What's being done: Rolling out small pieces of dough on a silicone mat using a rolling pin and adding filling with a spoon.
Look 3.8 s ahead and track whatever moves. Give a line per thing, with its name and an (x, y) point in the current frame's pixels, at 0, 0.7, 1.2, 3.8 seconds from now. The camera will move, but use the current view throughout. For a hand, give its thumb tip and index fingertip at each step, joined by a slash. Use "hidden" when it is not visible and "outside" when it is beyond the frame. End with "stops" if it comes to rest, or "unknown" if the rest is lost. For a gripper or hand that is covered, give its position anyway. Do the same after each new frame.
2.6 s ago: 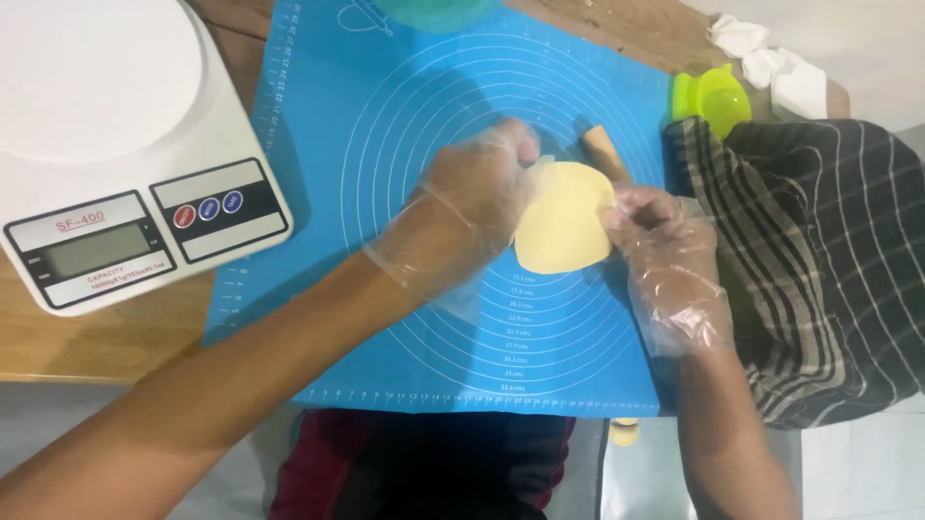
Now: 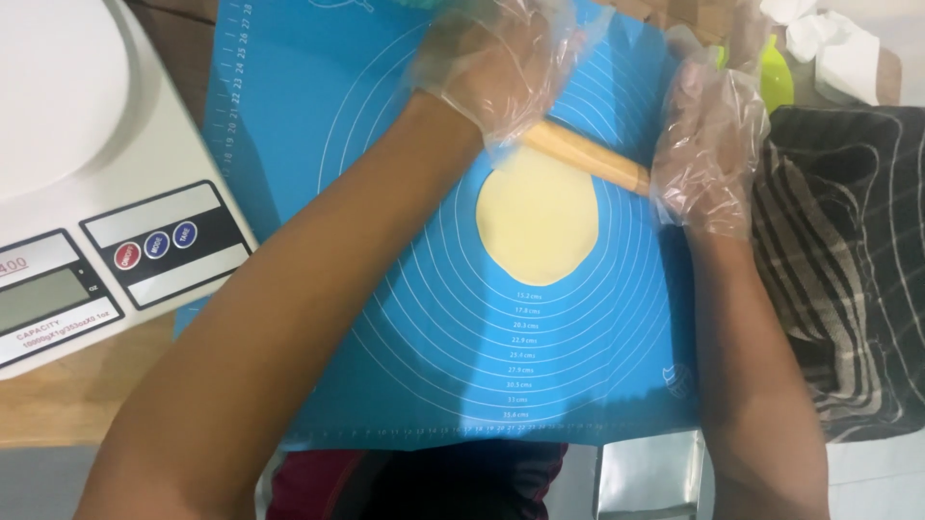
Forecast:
wooden rolling pin: (585, 155) (582, 146) (574, 162) (549, 194)
left hand: (557, 93)/(544, 102) (489, 62)/(503, 58) (589, 46)/outside (505, 158)/(500, 85)
right hand: (674, 72)/(706, 31) (683, 59)/(668, 55) (684, 105)/(641, 86) (636, 160)/(650, 115)

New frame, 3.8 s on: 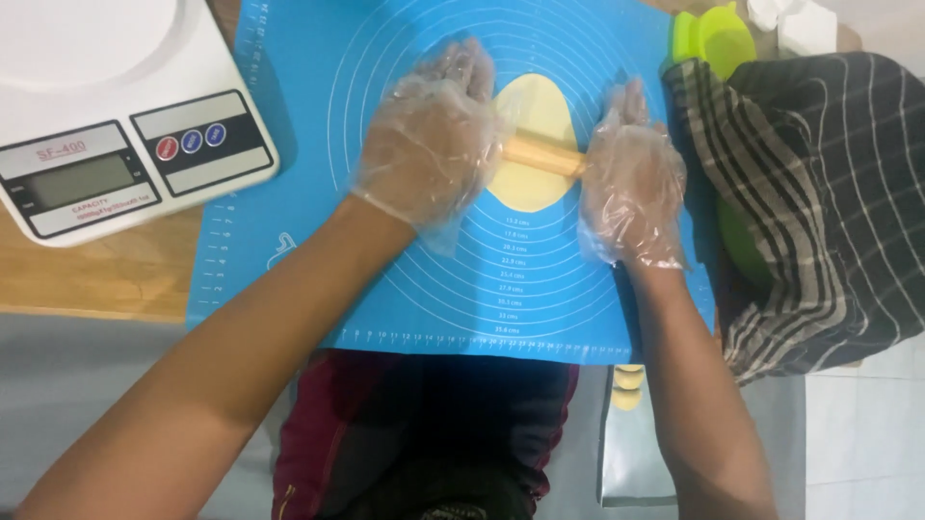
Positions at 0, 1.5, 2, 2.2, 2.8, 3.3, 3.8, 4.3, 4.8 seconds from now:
flat round piece of pale yellow dough: (530, 137) (530, 137) (524, 162) (520, 171) (535, 198) (620, 164) (529, 157) (527, 168) (529, 179)
wooden rolling pin: (538, 155) (535, 230) (558, 255) (661, 179) (632, 54) stops
left hand: (496, 122)/(491, 55) (484, 284)/(482, 193) (477, 84)/(490, 92) (516, 66)/(515, 79) (560, 138)/(559, 133) (637, 117)/(586, 91) (453, 114)/(475, 125) (459, 135)/(474, 138) (480, 152)/(481, 150)
right hand: (612, 112)/(625, 79) (588, 285)/(591, 212) (606, 293)/(599, 260) (674, 259)/(687, 226) (625, 213)/(639, 174) (620, 189)/(629, 178) (568, 127)/(565, 114) (576, 169)/(574, 154) (555, 168)/(572, 141)

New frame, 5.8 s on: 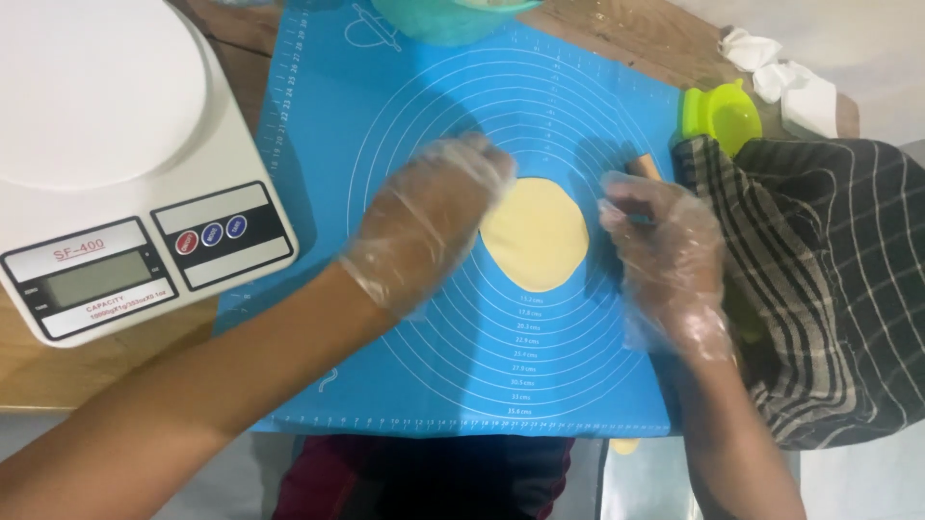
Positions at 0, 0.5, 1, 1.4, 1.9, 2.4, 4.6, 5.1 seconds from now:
wooden rolling pin: (653, 176) (674, 247) (551, 272) (560, 239) (572, 200) (580, 178) (531, 142) (525, 128)
left hand: (439, 180)/(457, 170) (458, 188)/(489, 214) (533, 237)/(535, 147) (577, 185)/(533, 87) (604, 86)/(550, 4) (506, 95)/(510, 98) (436, 88)/(459, 43) (413, 163)/(448, 33)
right hand: (598, 201)/(608, 181) (676, 282)/(696, 263) (560, 296)/(570, 259) (633, 208)/(666, 146) (701, 124)/(771, 92) (702, 39)/(764, 50) (601, 86)/(596, 19) (601, 27)/(610, 14)

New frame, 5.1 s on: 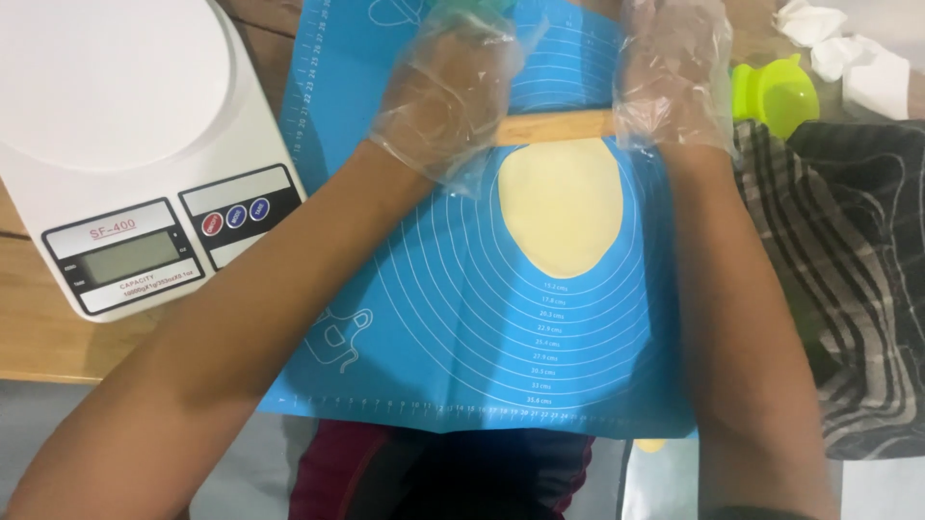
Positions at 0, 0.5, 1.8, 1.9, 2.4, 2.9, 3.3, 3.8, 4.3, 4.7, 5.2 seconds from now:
wooden rolling pin: (556, 127) (584, 163) (599, 217) (609, 223) (593, 232) (609, 245) (626, 256) (612, 300) (600, 252) (602, 216) (617, 183)
left hand: (437, 167)/(475, 30) (577, 156)/(538, 80) (622, 321)/(604, 255) (624, 337)/(605, 257) (586, 218)/(565, 137) (592, 268)/(603, 197) (637, 305)/(624, 219) (496, 320)/(527, 298) (598, 219)/(576, 118) (615, 149)/(603, 51) (652, 69)/(577, 77)
right hand: (642, 15)/outside (644, 93)/(634, 40) (730, 148)/(724, 101) (692, 155)/(703, 104) (645, 87)/(684, 23) (652, 128)/(681, 66) (667, 152)/(696, 91) (684, 254)/(681, 247) (684, 214)/(692, 152) (699, 157)/(694, 124) (749, 146)/(687, 124)

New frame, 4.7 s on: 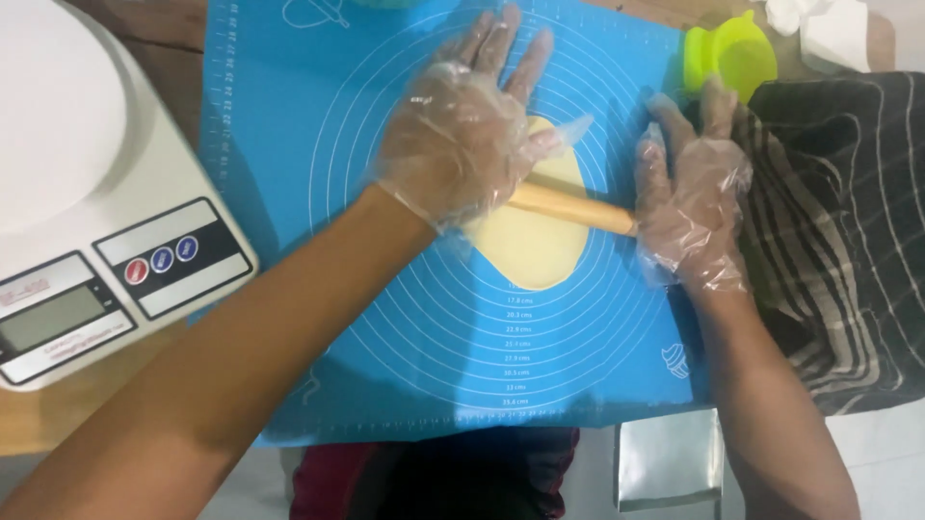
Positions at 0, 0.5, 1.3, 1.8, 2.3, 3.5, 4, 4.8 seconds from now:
wooden rolling pin: (561, 205) (576, 166) (569, 197) (567, 249) (560, 288) (523, 239) (488, 245) (510, 291)
left hand: (566, 134)/(544, 27) (601, 41)/(527, 54) (569, 133)/(542, 27) (543, 230)/(523, 144) (450, 283)/(495, 246) (495, 60)/outside (512, 135)/(505, 45) (448, 217)/(424, 175)
right hand: (650, 138)/(648, 98) (700, 123)/(640, 99) (662, 145)/(648, 90) (651, 254)/(645, 176) (616, 309)/(623, 274) (555, 241)/(583, 172) (494, 292)/(526, 216) (576, 307)/(574, 274)

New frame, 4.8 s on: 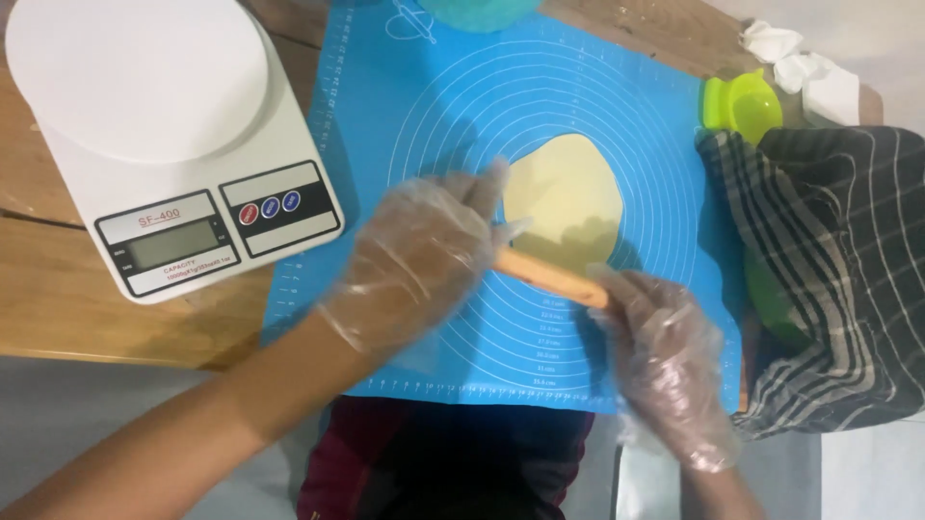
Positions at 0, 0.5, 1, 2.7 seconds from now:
wooden rolling pin: (546, 276) (571, 227) (573, 171) (584, 253)
left hand: (500, 204)/(484, 166) (563, 169)/(546, 88) (615, 116)/(627, 98) (566, 240)/(551, 157)
right hand: (601, 298)/(603, 267) (636, 198)/(659, 132) (638, 120)/(686, 59) (646, 249)/(657, 189)

